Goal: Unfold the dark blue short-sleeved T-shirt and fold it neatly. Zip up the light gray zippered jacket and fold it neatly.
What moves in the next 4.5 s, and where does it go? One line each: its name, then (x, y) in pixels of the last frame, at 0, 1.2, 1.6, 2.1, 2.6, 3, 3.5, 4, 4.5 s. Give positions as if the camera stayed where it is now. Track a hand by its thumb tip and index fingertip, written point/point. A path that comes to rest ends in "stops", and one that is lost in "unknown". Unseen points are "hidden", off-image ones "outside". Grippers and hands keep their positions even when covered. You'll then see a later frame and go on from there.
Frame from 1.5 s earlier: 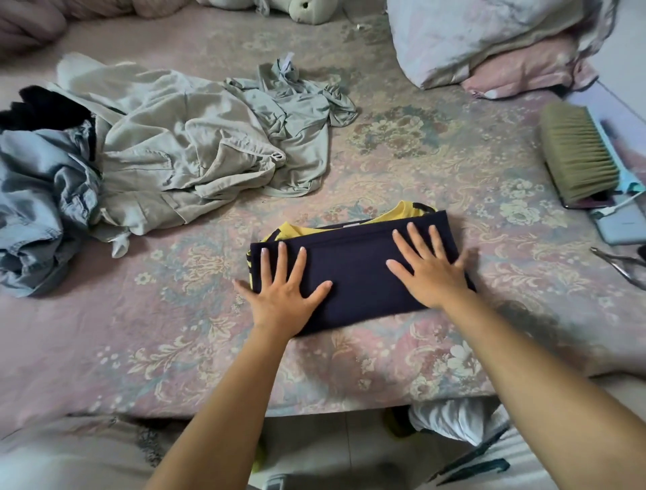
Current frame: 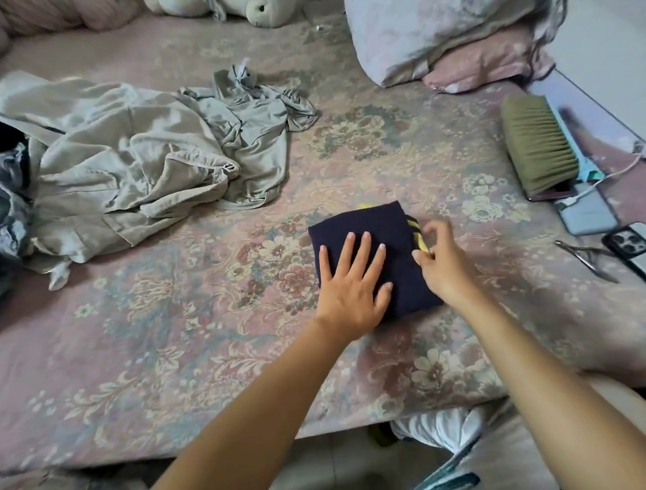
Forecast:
dark blue T-shirt with yellow trim: (376, 258) (368, 258) (380, 206) (434, 125) stops
light gray zippered jacket: (249, 136) (249, 136) (249, 136) (249, 136) (249, 136) (249, 136) (275, 172) (289, 207) (286, 160)
left hand: (388, 285)/(378, 254) (379, 331)/(364, 259) (350, 242)/(382, 205) (422, 194)/(417, 161) (302, 210)/(286, 215) (245, 260)/(239, 237) (242, 266)/(233, 239) (298, 285)/(291, 288) (213, 146)/(221, 155)
right hand: (416, 248)/(420, 235) (387, 330)/(381, 259) (426, 233)/(398, 201) (427, 178)/(437, 143) (337, 196)/(338, 173) (258, 210)/(253, 187) (365, 267)/(368, 267) (404, 261)/(407, 269) (394, 124)/(384, 114)

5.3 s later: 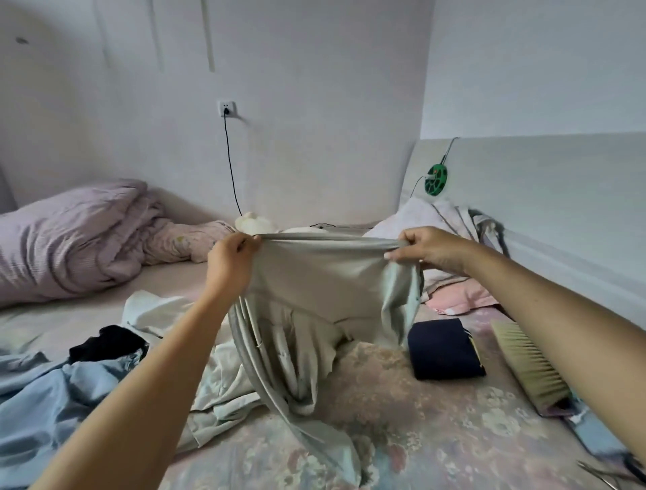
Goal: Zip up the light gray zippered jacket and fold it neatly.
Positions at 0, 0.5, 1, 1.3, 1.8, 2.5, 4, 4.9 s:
light gray zippered jacket: (308, 323) (297, 335) (324, 337) (313, 321) (300, 295) (331, 236) (353, 209) (321, 324)
left hand: (251, 236)/(245, 255) (256, 285)/(245, 298) (322, 219)/(322, 220) (313, 210)/(308, 218) (264, 167)/(265, 170) (287, 68)/(275, 89) outside (279, 227)/(272, 233)
right hand: (387, 267)/(398, 259) (386, 198)/(381, 192) (345, 174)/(331, 182) (357, 166)/(342, 173) (375, 163)/(369, 172) outside outside (332, 198)/(334, 204)

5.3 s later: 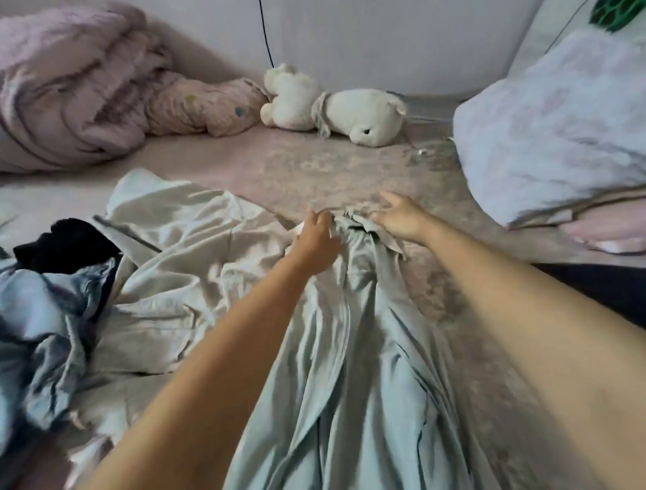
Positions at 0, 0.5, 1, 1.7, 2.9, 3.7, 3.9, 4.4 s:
light gray zippered jacket: (358, 364) (355, 468) outside outside outside outside outside outside
left hand: (336, 238)/(327, 214) outside outside outside outside outside outside outside
right hand: (371, 213)/(380, 190) outside/(474, 486) outside outside outside outside outside outside

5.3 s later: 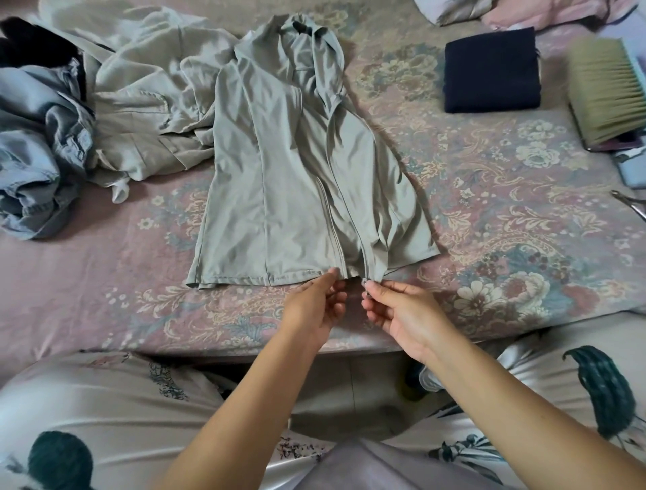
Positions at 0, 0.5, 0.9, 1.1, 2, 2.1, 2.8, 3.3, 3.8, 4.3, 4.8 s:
left hand: (340, 271)/(343, 278) (349, 273)/(341, 285) (349, 275)/(341, 286) (350, 280)/(340, 289) (343, 285)/(344, 301) (341, 287)/(341, 300) (348, 287)/(351, 302) (331, 295)/(316, 317) (360, 291)/(342, 260) (352, 213)/(339, 202) (346, 204)/(335, 180)
right hand: (364, 287)/(360, 286) (356, 284)/(353, 283) (357, 282)/(355, 281) (357, 283)/(355, 282) (353, 276)/(353, 286) (354, 278)/(365, 276) (351, 276)/(351, 280) (351, 218)/(351, 219) (341, 219)/(345, 223) (322, 150)/(322, 156) (320, 122)/(321, 125)

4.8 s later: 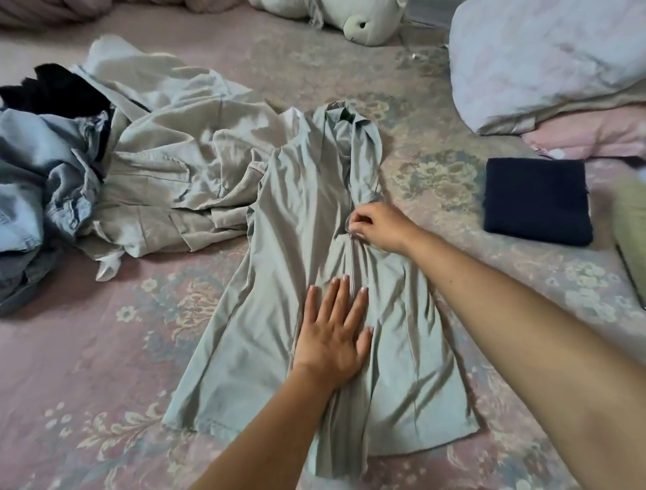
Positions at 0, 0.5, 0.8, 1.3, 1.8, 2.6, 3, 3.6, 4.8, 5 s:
light gray zippered jacket: (328, 278) (329, 273) (332, 279) (331, 297) (323, 305) (321, 299) (325, 298) (328, 291) (390, 323) (389, 329)
left hand: (366, 326)/(357, 290) (366, 330)/(359, 294) (367, 328)/(360, 295) (304, 450)/(303, 366) (280, 444)/(272, 373) (214, 407)/(230, 390) (214, 408)/(234, 398) (204, 405)/(217, 382) (217, 447)/(255, 408) (244, 484)/(277, 460)
right hand: (350, 223)/(351, 226) (366, 151)/(366, 158) (393, 241)/(394, 229) (435, 386)/(463, 400) (412, 391)/(405, 331) (436, 351)/(426, 347) (471, 290)/(480, 300) (391, 414)/(384, 362) (622, 421)/(595, 393) outside/(603, 426)

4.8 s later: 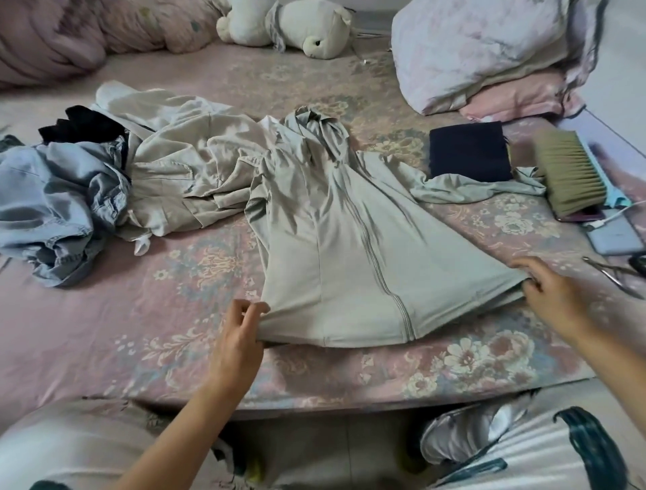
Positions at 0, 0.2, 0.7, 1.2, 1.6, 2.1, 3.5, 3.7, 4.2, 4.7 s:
light gray zippered jacket: (353, 242) (355, 250) (375, 262) (383, 257) (379, 257) (371, 245) (324, 217) (319, 215) (307, 213) (320, 212)
left hand: (242, 346)/(265, 309) (263, 360)/(284, 339) (294, 293)/(278, 290) (124, 314)/(119, 306) (160, 326)/(156, 324) (153, 328)/(161, 303) outside outside outside outside
right hand: (528, 285)/(506, 269) (559, 321)/(522, 297) (401, 319)/(388, 292) (351, 331)/(348, 290) (276, 305)/(281, 280) (258, 259)/(251, 242) (234, 205)/(236, 204) (235, 217)/(239, 214) (229, 212)/(235, 213) (230, 213)/(233, 213)

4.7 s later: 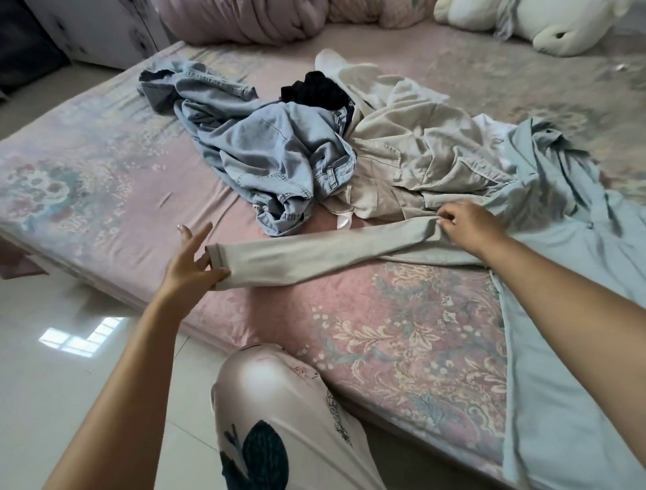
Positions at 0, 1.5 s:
light gray zippered jacket: (575, 258) (602, 297)
left hand: (224, 269)/(207, 220) (201, 253)/(183, 237)
right hand: (438, 218)/(438, 218) (487, 286)/(483, 284)

